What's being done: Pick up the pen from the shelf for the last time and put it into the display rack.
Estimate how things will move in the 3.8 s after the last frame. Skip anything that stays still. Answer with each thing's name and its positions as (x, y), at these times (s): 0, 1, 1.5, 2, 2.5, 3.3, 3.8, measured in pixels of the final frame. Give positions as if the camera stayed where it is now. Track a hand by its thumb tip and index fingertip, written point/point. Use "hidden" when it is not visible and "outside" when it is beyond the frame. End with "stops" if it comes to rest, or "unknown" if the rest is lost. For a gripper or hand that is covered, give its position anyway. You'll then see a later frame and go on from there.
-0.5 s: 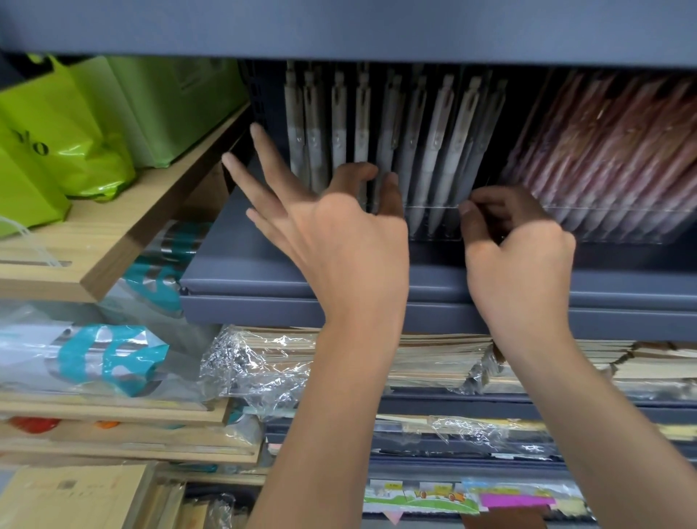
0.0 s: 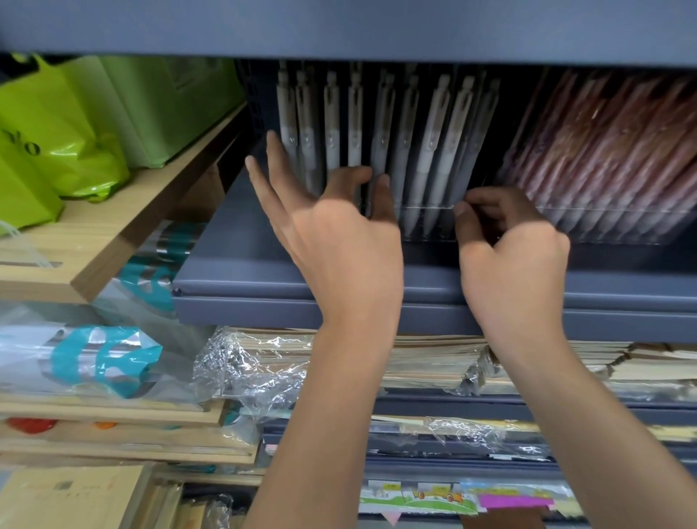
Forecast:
left hand: (375, 185)/(372, 183) (404, 173)/(392, 170) (401, 174)/(392, 169) (426, 169)/(418, 173) (431, 167)/(421, 171) (447, 167)/(438, 176) (352, 270)/(345, 264)
right hand: (465, 203)/(465, 196) (469, 206)/(466, 197) (470, 205)/(464, 198) (473, 206)/(466, 197) (474, 206)/(467, 196) (479, 215)/(466, 203) (479, 212)/(465, 206)

